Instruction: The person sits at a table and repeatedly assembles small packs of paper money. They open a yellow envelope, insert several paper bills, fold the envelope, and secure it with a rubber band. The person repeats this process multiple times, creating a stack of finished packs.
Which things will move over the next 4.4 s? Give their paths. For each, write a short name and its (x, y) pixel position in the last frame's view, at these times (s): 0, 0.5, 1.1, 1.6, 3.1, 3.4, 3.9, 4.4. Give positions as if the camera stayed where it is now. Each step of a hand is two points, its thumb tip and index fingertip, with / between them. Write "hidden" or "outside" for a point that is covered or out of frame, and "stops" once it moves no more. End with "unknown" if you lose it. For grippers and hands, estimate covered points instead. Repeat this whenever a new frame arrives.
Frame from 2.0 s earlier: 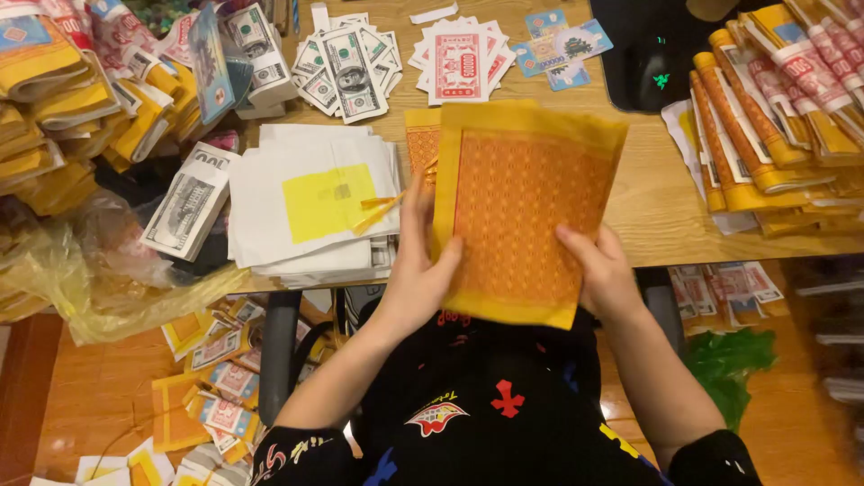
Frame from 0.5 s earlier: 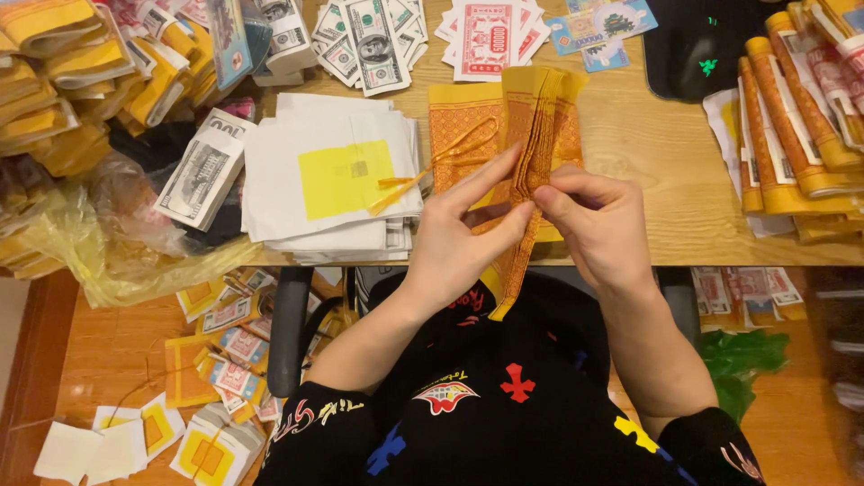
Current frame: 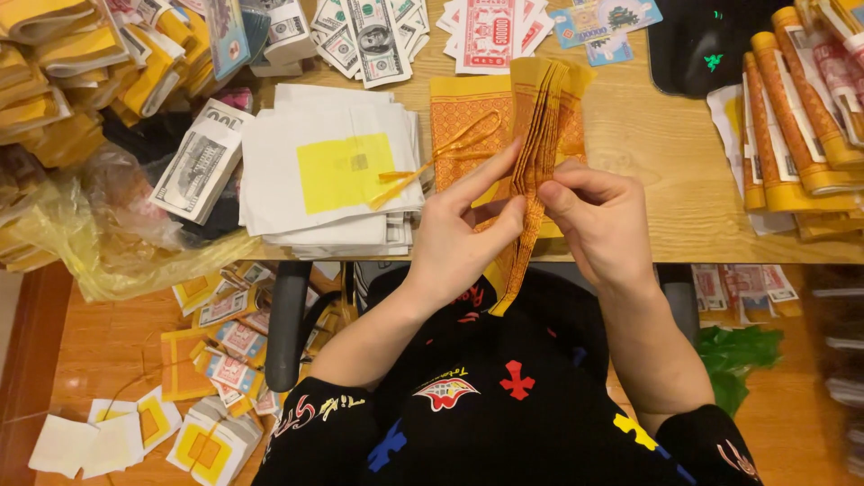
yellow-orange patterned paper bunch: (535, 173) (530, 177) (460, 140) (492, 141) (670, 141) (666, 141) (661, 149) (661, 149)
yellow-orange patterned paper sheets: hidden hidden (713, 124) (661, 149) hidden hidden hidden hidden
yellow-orange patterned paper bunch: hidden hidden hidden hidden hidden hidden (489, 148) (507, 193)
left hand: (523, 205)/(519, 141) (532, 212)/(517, 144) (425, 158)/(412, 93) (455, 160)/(451, 99) (606, 216)/(605, 209) (583, 228)/(606, 207) (486, 221)/(488, 212) (496, 259)/(499, 248)
right hand: (541, 182)/(543, 192) (535, 185)/(537, 192) (815, 107)/(828, 104) (645, 202)/(647, 193) (613, 193)/(621, 161) (620, 190)/(626, 159) (579, 202)/(558, 185) (535, 231)/(529, 218)

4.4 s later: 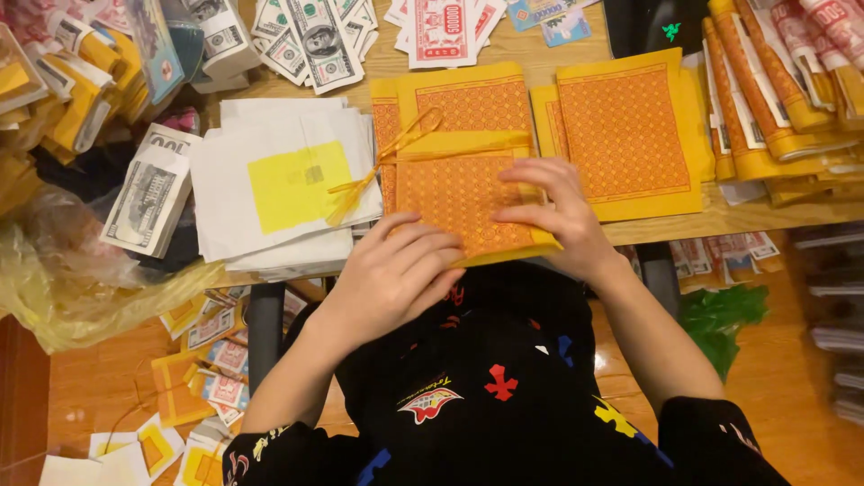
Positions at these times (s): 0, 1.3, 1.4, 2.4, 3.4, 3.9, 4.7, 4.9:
yellow-orange patterned paper bunch: (467, 197) (503, 199) (503, 200) (485, 189) (412, 201) (529, 164) (629, 135) (629, 135)
left hand: (462, 268)/(463, 257) (515, 230)/(478, 145) (513, 229)/(476, 145) (490, 218)/(483, 167) (386, 185)/(391, 175) (500, 199)/(473, 136) (473, 224)/(470, 216) (468, 211)/(461, 209)
right hand: (500, 233)/(494, 219) (509, 245)/(523, 155) (513, 243)/(525, 153) (507, 239)/(523, 158) (639, 156)/(627, 182) (591, 229)/(599, 226) (662, 231)/(646, 233) (594, 243)/(588, 196)

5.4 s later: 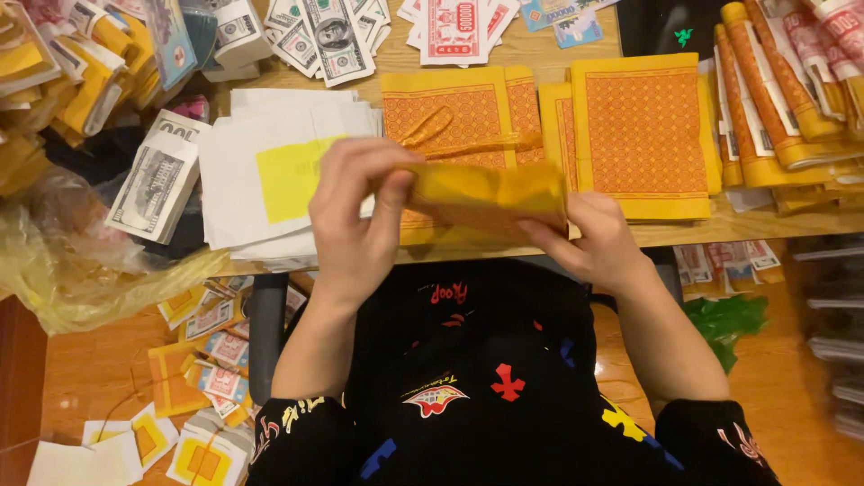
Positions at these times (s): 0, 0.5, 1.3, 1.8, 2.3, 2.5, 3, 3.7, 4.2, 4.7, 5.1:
yellow-orange patterned paper bunch: (479, 200) (483, 148) (486, 169) (478, 168) (479, 167) (480, 161) (485, 172) (476, 173) (456, 165) (413, 183) (412, 180)
yellow-orange patterned paper sheets: hidden hidden hidden hidden hidden hidden hidden hidden (537, 180) (652, 141) (639, 128)
left hand: (406, 169)/(416, 164) (526, 183)/(481, 131) (513, 182)/(474, 126) (521, 183)/(462, 116) (511, 183)/(458, 119) (515, 186)/(461, 122) (516, 189)/(467, 133) (483, 176)/(462, 126) (472, 200)/(460, 174) (396, 171)/(389, 149) (397, 172)/(383, 135)
right hand: (528, 225)/(535, 214) (507, 208)/(520, 141) (536, 190)/(535, 145) (515, 204)/(522, 150) (534, 191)/(520, 150) (508, 201)/(514, 144) (530, 201)/(534, 155) (529, 195)/(536, 151) (562, 205)/(563, 164) (705, 127)/(694, 135) (662, 156)/(669, 168)

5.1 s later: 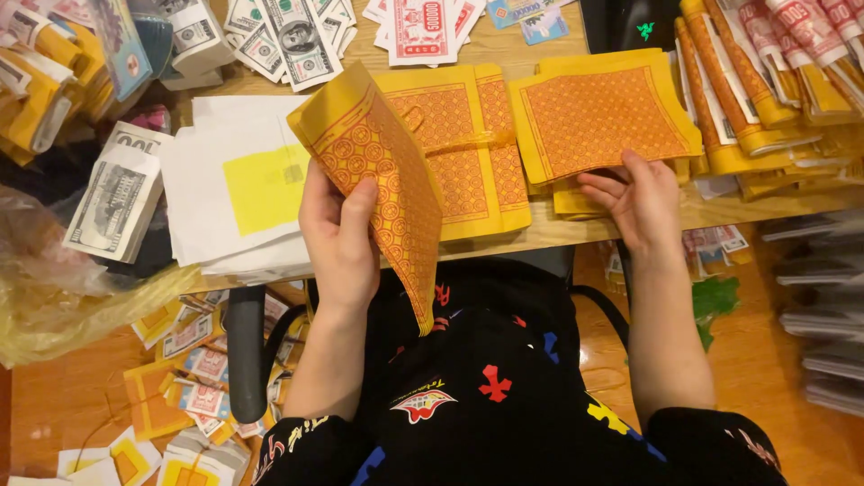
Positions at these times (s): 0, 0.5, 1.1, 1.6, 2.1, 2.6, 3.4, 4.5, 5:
yellow-orange patterned paper bunch: (379, 189) (405, 188) (615, 149) stops
yellow-orange patterned paper bunch: hidden hidden hidden (428, 148) (460, 232) (452, 232) (480, 197) (468, 196) (470, 195)
left hand: (364, 182)/(348, 144) (400, 183)/(376, 153) (498, 243)/(500, 207) (456, 229)/(452, 219) (441, 309)/(449, 296) (456, 223)/(454, 209) (488, 228)/(454, 157) (476, 225)/(443, 165) (474, 224)/(450, 166)
right hand: (627, 151)/(635, 162) (619, 226)/(589, 227) (660, 155)/(667, 133) (672, 137)/(681, 115) (484, 271)/(468, 258) (491, 238)/(511, 162) (478, 282)/(511, 151) (499, 259)/(511, 165) (491, 262)/(506, 164)

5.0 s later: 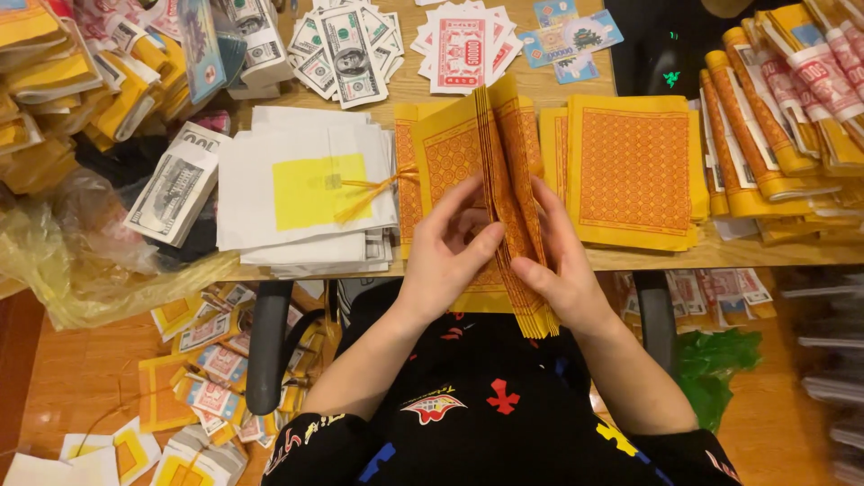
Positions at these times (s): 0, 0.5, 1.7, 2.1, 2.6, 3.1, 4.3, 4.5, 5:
yellow-orange patterned paper bunch: (497, 205) (500, 206) (500, 210) (480, 222) (413, 197) (466, 220) (635, 161) stops
yellow-orange patterned paper sheets: hidden hidden (556, 185) (561, 192) (634, 161) (633, 147) hidden hidden hidden
yellow-orange patterned paper bunch: hidden hidden hidden hidden hidden hidden (484, 165) (487, 165) (490, 203)
left hand: (498, 233)/(480, 179) (509, 240)/(481, 171) (500, 222)/(490, 176) (480, 216)/(471, 175) (397, 189)/(377, 148) (472, 219)/(431, 166) (477, 247)/(481, 241) (474, 234)/(479, 234) (420, 239)/(419, 236)
right hand: (512, 267)/(532, 180) (508, 267)/(524, 175) (573, 216)/(578, 170) (587, 181)/(592, 155) (626, 192)/(627, 202) (510, 372)/(522, 244) (625, 264)/(605, 263) (585, 269)/(574, 257) (539, 241)/(548, 241)

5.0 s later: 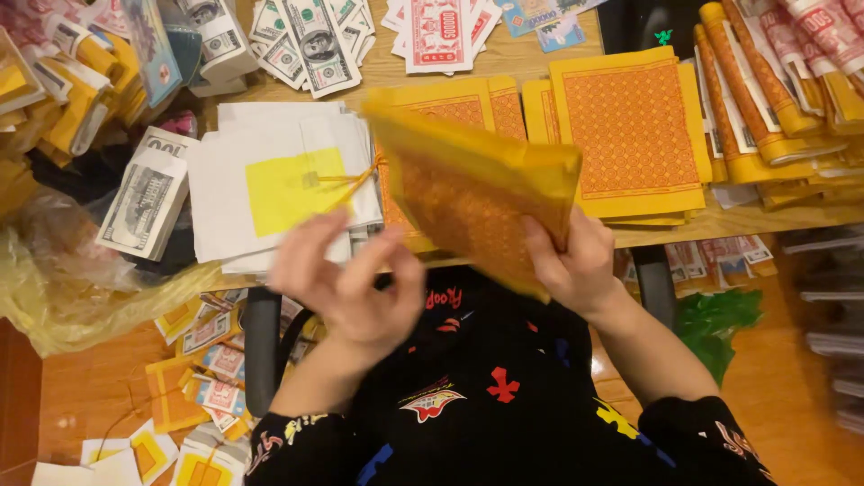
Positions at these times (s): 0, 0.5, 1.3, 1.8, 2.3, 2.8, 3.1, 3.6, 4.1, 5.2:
yellow-orange patterned paper bunch: (475, 189) (475, 137) (465, 201) (463, 201) (403, 186) (392, 193) (403, 204) (615, 129) (630, 134) (636, 141)
yellow-orange patterned paper sheets: hidden hidden hidden hidden (648, 110) (632, 129) (622, 130) (622, 130) hidden hidden
yellow-orange patterned paper bunch: hidden hidden hidden hidden hidden hidden hidden hidden (446, 164) (477, 207)
left hand: (399, 240)/(395, 239) (499, 214)/(488, 196) (510, 218)/(477, 182) (503, 215)/(477, 176) (375, 192)/(380, 169) (348, 193)/(337, 232) (374, 198)/(368, 203) (525, 248)/(530, 188) (465, 249)/(468, 218) (447, 218)/(442, 210)
right hand: (530, 226)/(539, 225) (456, 252)/(499, 158) (500, 219)/(504, 154) (496, 227)/(504, 158) (740, 113)/(725, 91) (654, 158)/(677, 178) (705, 203)/(676, 198) (681, 148)/(693, 123) (689, 155)/(694, 133) (520, 168)/(530, 136)

